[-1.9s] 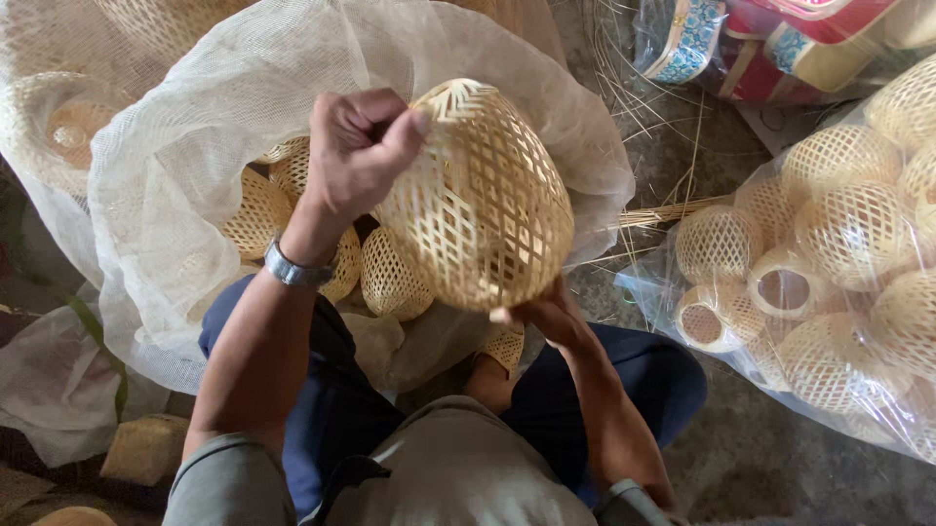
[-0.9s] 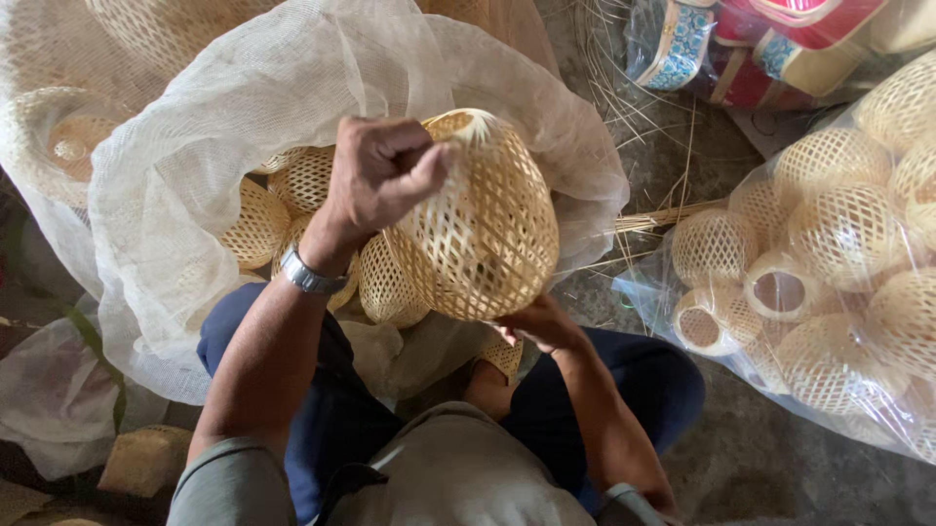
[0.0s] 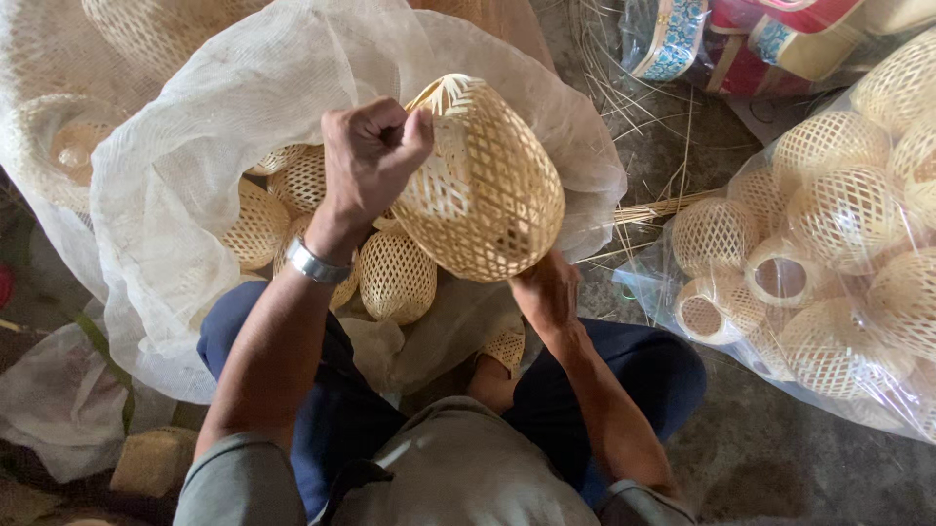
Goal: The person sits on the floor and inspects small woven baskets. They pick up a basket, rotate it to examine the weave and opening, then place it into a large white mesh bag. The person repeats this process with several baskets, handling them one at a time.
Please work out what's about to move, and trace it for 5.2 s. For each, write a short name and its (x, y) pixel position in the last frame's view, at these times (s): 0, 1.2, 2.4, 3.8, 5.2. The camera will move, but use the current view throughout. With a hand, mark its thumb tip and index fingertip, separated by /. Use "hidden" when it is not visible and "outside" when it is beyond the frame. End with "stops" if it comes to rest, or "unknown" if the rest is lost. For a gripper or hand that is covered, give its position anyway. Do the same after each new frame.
woven bamboo basket: (475, 180) (470, 193) (461, 190) (490, 144) (471, 156)
wooden shaping stick: (515, 244) (507, 245) (517, 272) (496, 264) (500, 282)
left hand: (421, 111)/(399, 154) (433, 123)/(415, 165) (414, 96)/(401, 134) (418, 242)/(464, 196) (415, 260)/(445, 196)
right hand: (513, 257)/(509, 249) (509, 277)/(508, 274) (504, 303)/(509, 300) (480, 294)/(475, 275) (493, 306)/(483, 278)

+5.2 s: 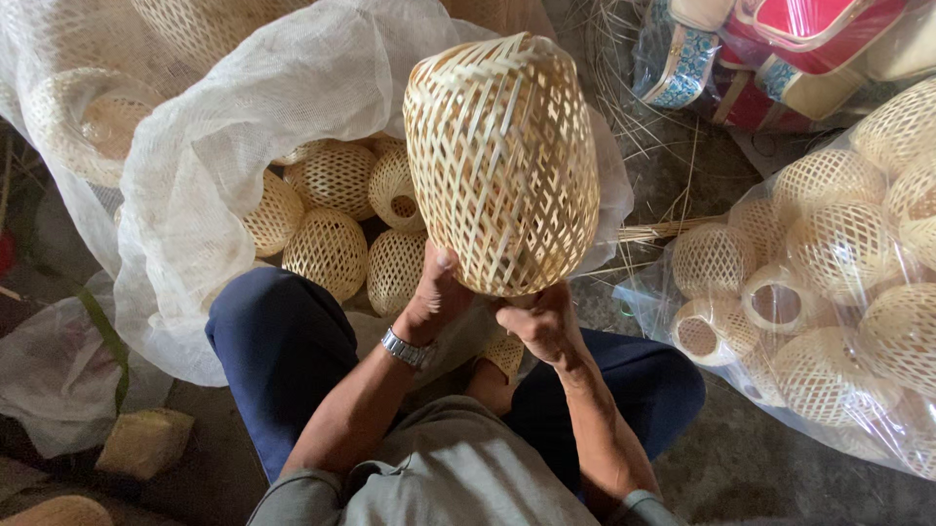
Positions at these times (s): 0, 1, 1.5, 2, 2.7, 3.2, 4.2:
woven bamboo basket: (502, 164) (500, 168) (523, 176) (506, 158) (534, 151) (494, 152) (491, 142)
wooden shaping stick: (519, 288) (516, 294) (521, 285) (525, 278) (538, 276) (530, 272) (513, 265)
left hand: (444, 259)/(471, 200) (447, 254)/(472, 200) (481, 261)/(468, 194) (473, 245)/(466, 188) (495, 244)/(481, 181) (466, 241)/(461, 186) (442, 222)/(489, 198)
right hand: (510, 311)/(502, 283) (493, 317)/(495, 283) (485, 287)/(514, 241) (508, 281)/(511, 275) (509, 266)/(516, 258) (505, 286)/(499, 275) (497, 296)/(500, 287)

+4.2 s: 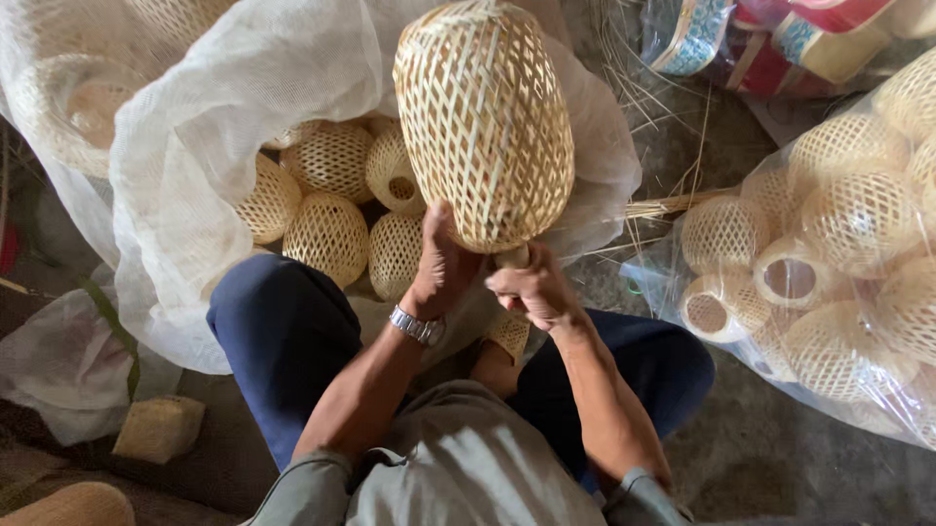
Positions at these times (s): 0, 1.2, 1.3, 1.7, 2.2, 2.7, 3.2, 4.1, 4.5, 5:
woven bamboo basket: (484, 126) (484, 153) (481, 151) (487, 150) (497, 153) (516, 169) (496, 166) (491, 144) (475, 139) (483, 138)
wooden shaping stick: (510, 253) (529, 258) (530, 256) (528, 261) (525, 267) (522, 273) (520, 268) (518, 260) (509, 268) (510, 271)
left hand: (435, 210)/(484, 184) (439, 226)/(456, 186) (445, 223)/(450, 181) (476, 234)/(443, 183) (471, 248)/(449, 184) (470, 238)/(468, 185) (469, 230)/(461, 189) (460, 221)/(464, 180) (427, 206)/(456, 175) (427, 208)/(465, 177)
right hand: (494, 285)/(497, 276) (516, 280)/(518, 269) (515, 275)/(516, 264) (520, 234)/(529, 216) (510, 258)/(516, 240) (503, 293)/(506, 278) (519, 270)/(528, 250) (515, 261)/(518, 256) (486, 300)/(494, 300) (516, 313)/(498, 301)

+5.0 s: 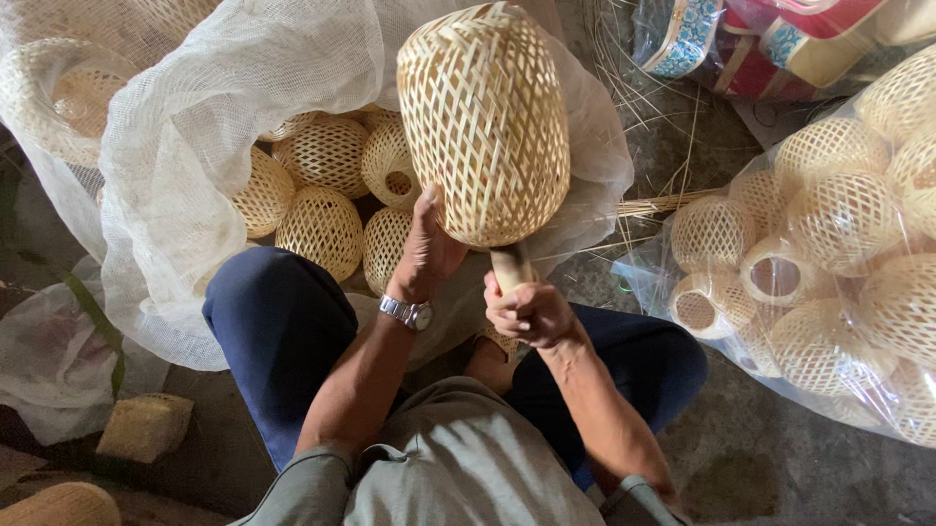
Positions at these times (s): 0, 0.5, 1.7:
left hand: (428, 194)/(465, 165) (420, 191)/(462, 158) (430, 191)/(486, 174)
right hand: (514, 302)/(497, 291) (488, 288)/(492, 281) (482, 272)/(489, 257)

